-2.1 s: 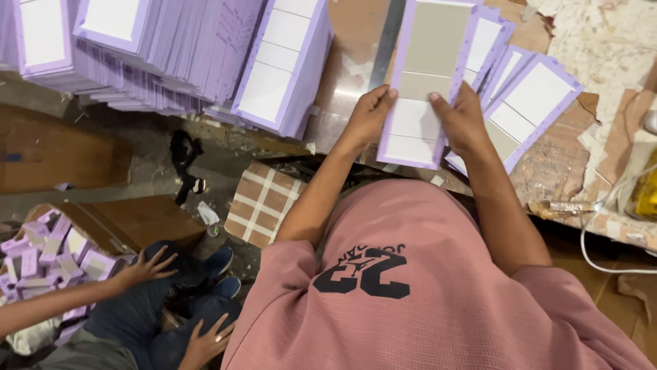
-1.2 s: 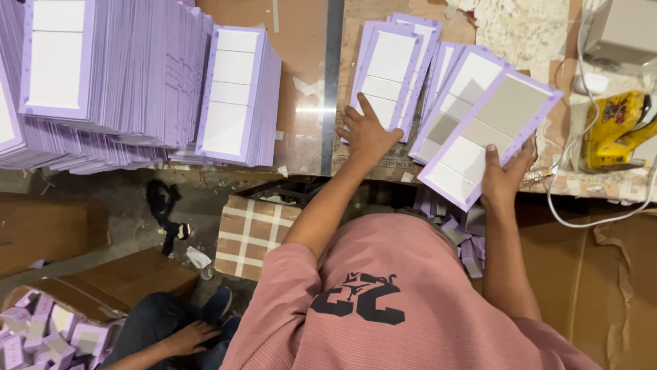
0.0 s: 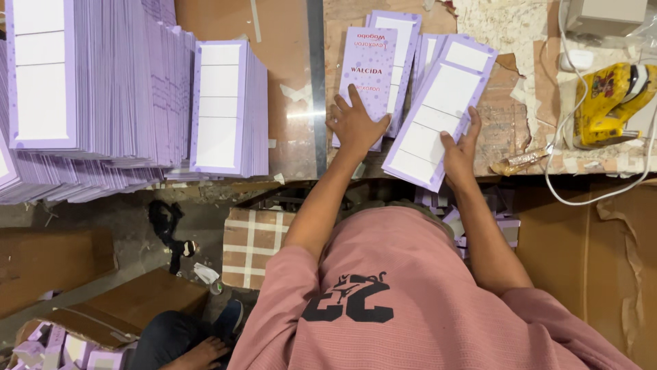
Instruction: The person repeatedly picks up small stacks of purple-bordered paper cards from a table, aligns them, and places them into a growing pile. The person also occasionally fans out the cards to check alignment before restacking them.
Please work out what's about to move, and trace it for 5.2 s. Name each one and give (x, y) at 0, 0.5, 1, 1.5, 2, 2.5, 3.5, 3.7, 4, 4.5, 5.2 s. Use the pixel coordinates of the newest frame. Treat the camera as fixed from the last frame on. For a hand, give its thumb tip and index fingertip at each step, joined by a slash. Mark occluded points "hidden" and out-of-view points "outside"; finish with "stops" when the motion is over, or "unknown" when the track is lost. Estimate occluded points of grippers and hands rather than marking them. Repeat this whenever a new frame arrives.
purple-bordered card with grey panels: hidden hidden hidden hidden hidden hidden (321, 108) (330, 118) (334, 124) (336, 127) (340, 131)
small stack of purple-bordered white cards: (438, 115) (456, 126) (403, 114) (400, 108) (402, 110) (411, 101) (325, 104) stops
purple card printed WALCIDA: (365, 82) (371, 86) (381, 105) (377, 108) (376, 111) (370, 118) (316, 108) (326, 118) (329, 124) stops
left hand: (388, 120)/(349, 87) (385, 110)/(345, 87) (375, 140)/(356, 108) (372, 146)/(354, 112) (373, 150)/(352, 114) (370, 160)/(347, 125) (318, 152)/(302, 124) (324, 160)/(310, 130) (326, 167)/(311, 135) (328, 173)/(314, 140) (325, 173)/(312, 143)
right hand: (442, 135)/(470, 105) (458, 140)/(470, 118) (389, 128)/(407, 110) (383, 124)/(402, 102) (387, 126)/(402, 103) (383, 132)/(404, 101) (333, 130)/(353, 79) (330, 131)/(338, 96) (334, 142)/(328, 110) (340, 144)/(328, 119) (339, 133)/(339, 107)

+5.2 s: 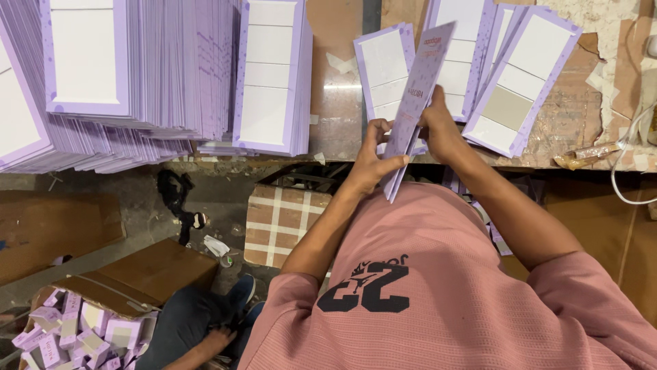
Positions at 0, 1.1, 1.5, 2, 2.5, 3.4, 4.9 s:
purple-bordered card with grey panels: (423, 115) (488, 117) (436, 78) (442, 91) (455, 88) (567, 153) (589, 123)
purple card printed WALCIDA: (417, 109) (474, 104) (423, 76) (430, 90) (443, 88) (559, 140) (535, 87)
left hand: (405, 161)/(388, 127) (449, 160)/(432, 116) (427, 138)/(412, 95) (428, 140)/(412, 101) (443, 153)/(424, 98) (511, 189)/(522, 120) (512, 157)/(530, 95)
right hand: (422, 118)/(417, 89) (446, 154)/(472, 110) (437, 165)/(445, 123) (439, 170)/(438, 135) (450, 176)/(450, 138) (489, 190)/(508, 165) (534, 142)/(536, 87)

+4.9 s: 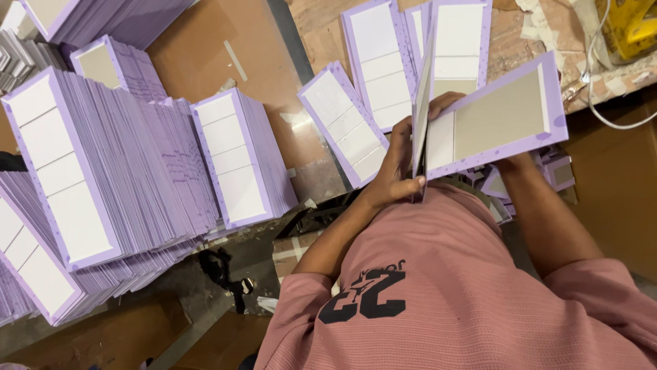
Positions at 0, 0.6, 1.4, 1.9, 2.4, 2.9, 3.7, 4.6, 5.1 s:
purple-bordered card with grey panels: (483, 121) (473, 131) (467, 139) (460, 133) (453, 134) (460, 135) (451, 148) (451, 138) (449, 138)
purple card printed WALCIDA: (422, 108) (430, 130) (432, 143) (435, 144) (431, 144) (433, 145) (427, 151) (422, 142) (423, 143)
left hand: (424, 182)/(419, 119) (430, 200)/(424, 124) (432, 212)/(418, 112) (432, 202)/(414, 116) (432, 196)/(412, 119) (431, 194)/(415, 119) (419, 178)/(425, 133) (414, 170)/(430, 121) (414, 167)/(428, 126)
right hand: (446, 153)/(432, 99) (451, 132)/(435, 102) (440, 135)/(423, 114) (434, 151)/(424, 114) (430, 147)/(419, 115) (433, 142)/(420, 114) (422, 150)/(420, 129) (441, 127)/(427, 108) (430, 128)/(423, 107)

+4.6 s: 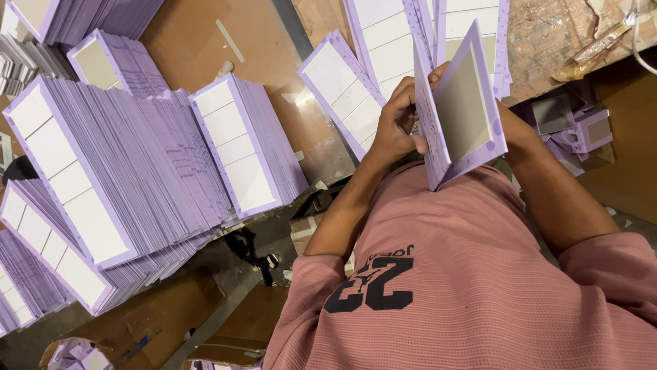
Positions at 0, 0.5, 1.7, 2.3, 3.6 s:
purple-bordered card with grey panels: (463, 111) (461, 111) (471, 106) (477, 151) hidden
purple card printed WALCIDA: (430, 118) (432, 119) (437, 117) (428, 177) (402, 38)
left hand: (422, 151)/(439, 93) (421, 147)/(437, 99) (428, 146)/(432, 118) (394, 149)/(421, 121) (407, 32)/(377, 35)
right hand: (451, 100)/(435, 78) (439, 101)/(432, 77) (442, 107)/(432, 89) (448, 115)/(430, 115) (457, 50)/(496, 19)

